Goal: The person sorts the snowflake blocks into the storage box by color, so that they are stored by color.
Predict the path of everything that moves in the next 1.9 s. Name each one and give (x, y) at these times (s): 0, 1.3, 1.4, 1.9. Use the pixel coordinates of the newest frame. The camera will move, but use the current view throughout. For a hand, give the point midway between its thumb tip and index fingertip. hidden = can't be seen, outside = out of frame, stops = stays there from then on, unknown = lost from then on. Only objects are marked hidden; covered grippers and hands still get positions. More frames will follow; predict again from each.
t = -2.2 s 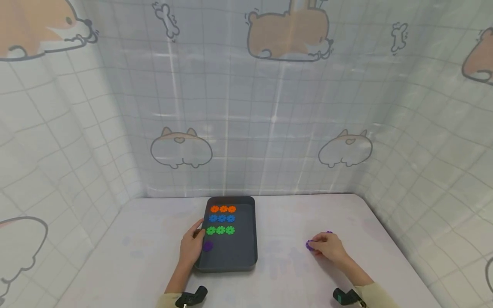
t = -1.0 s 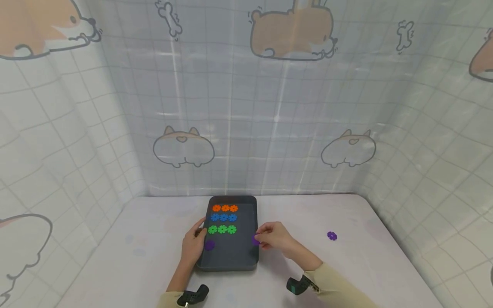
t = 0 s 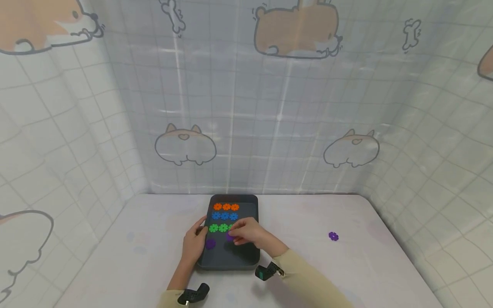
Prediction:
purple snowflake block: (231, 235) (222, 244) stops
right hand: (221, 235) (215, 243) stops

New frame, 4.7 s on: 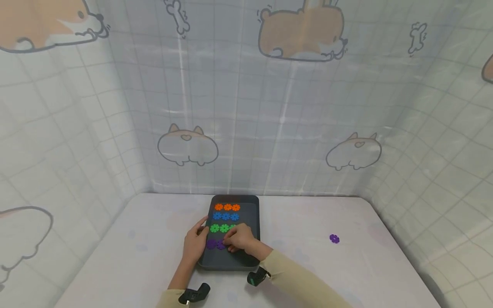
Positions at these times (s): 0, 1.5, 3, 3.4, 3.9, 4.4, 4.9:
purple snowflake block: (334, 239) (334, 239) (334, 238) (333, 238) (320, 241) (298, 248) (278, 257)
right hand: (216, 245) (295, 231) (330, 239) (330, 240) (316, 240) (293, 246) (273, 255)

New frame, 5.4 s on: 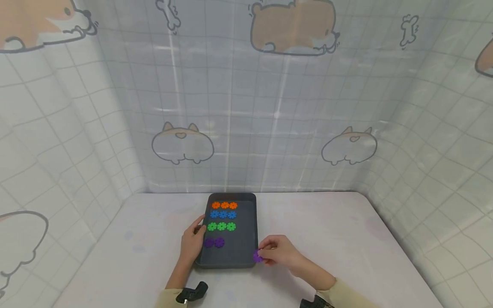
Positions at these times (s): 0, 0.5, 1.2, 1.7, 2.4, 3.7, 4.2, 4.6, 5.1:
purple snowflake block: (258, 256) (244, 252) (233, 242) (231, 237) (229, 242) stops
right hand: (251, 254) (237, 249) (224, 240) (223, 235) (222, 242) stops

